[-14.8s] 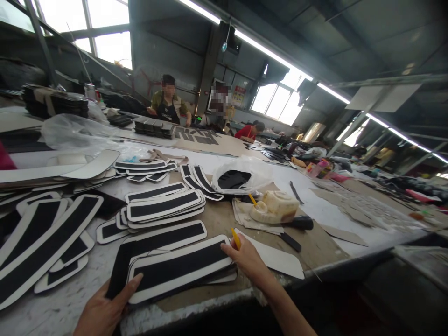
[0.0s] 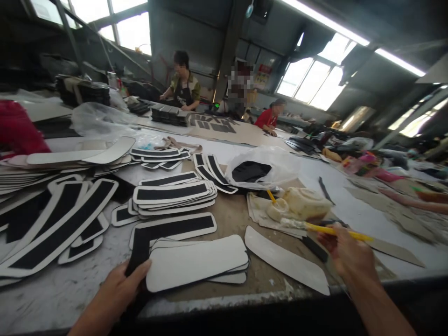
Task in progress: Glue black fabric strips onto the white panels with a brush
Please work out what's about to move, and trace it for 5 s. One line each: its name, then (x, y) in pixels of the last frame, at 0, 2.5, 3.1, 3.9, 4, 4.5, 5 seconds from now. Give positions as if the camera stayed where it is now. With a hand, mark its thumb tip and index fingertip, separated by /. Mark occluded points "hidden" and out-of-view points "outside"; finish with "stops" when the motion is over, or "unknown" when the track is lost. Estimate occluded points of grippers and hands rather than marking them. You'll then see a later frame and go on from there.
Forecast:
yellow-handled glue brush: (326, 230) (241, 240) (181, 274) (288, 253) (251, 247) (162, 253) (162, 256)
bunch of black fabric strips: hidden (82, 272) (132, 292) (119, 333) (105, 301) (124, 261) (131, 259)
black fabric strip: hidden hidden hidden (269, 246) (238, 270) (188, 275) (192, 275)
right hand: (328, 221)/(328, 225) (220, 242)/(225, 253) (156, 274)/(159, 295) (253, 238)/(263, 244) (227, 254)/(240, 262) (155, 267)/(168, 267) (155, 266)/(168, 265)

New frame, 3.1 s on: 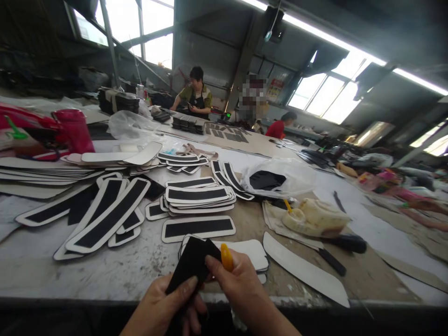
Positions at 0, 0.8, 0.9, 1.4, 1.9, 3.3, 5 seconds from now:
yellow-handled glue brush: (227, 259) (319, 251) (283, 244) (195, 245) (193, 248) (253, 241) (288, 237)
bunch of black fabric strips: (188, 268) (169, 305) (155, 278) (166, 248) (170, 247) (174, 248) hidden
black fabric strip: hidden (299, 244) (272, 262) (220, 266) (222, 268) (218, 259) hidden
left hand: (200, 277)/(202, 291) (177, 300)/(173, 314) (174, 284)/(168, 294) (177, 253)/(175, 262) (184, 253)/(179, 265) (189, 255)/(180, 263) unknown
right hand: (207, 255)/(209, 274) (286, 236)/(293, 243) (262, 248)/(272, 256) (191, 256)/(201, 258) (190, 256)/(198, 257) (249, 248)/(253, 249) (278, 233)/(280, 244)

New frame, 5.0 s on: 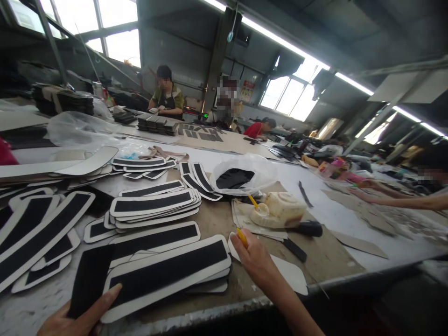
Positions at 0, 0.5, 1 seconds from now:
yellow-handled glue brush: (242, 238) (239, 258) (242, 269)
right hand: (232, 236)/(236, 247) (218, 258)/(219, 264) (218, 270)/(221, 275)

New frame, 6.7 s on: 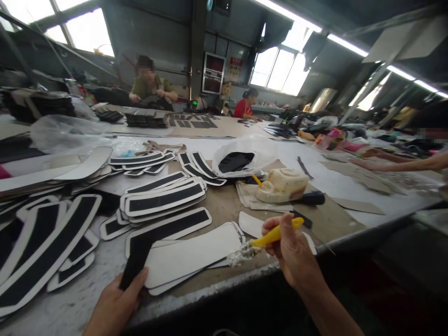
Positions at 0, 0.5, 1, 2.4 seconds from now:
yellow-handled glue brush: (270, 238) (185, 253) (190, 249) (188, 290)
bunch of black fabric strips: (136, 262) (136, 268) (136, 274) (130, 276)
left hand: (147, 271)/(144, 283) (151, 276)/(145, 303) (148, 282)/(142, 304) (145, 281)/(143, 308)
right hand: (287, 215)/(267, 227) (189, 238)/(191, 244) (190, 236)/(194, 241) (185, 293)/(176, 289)

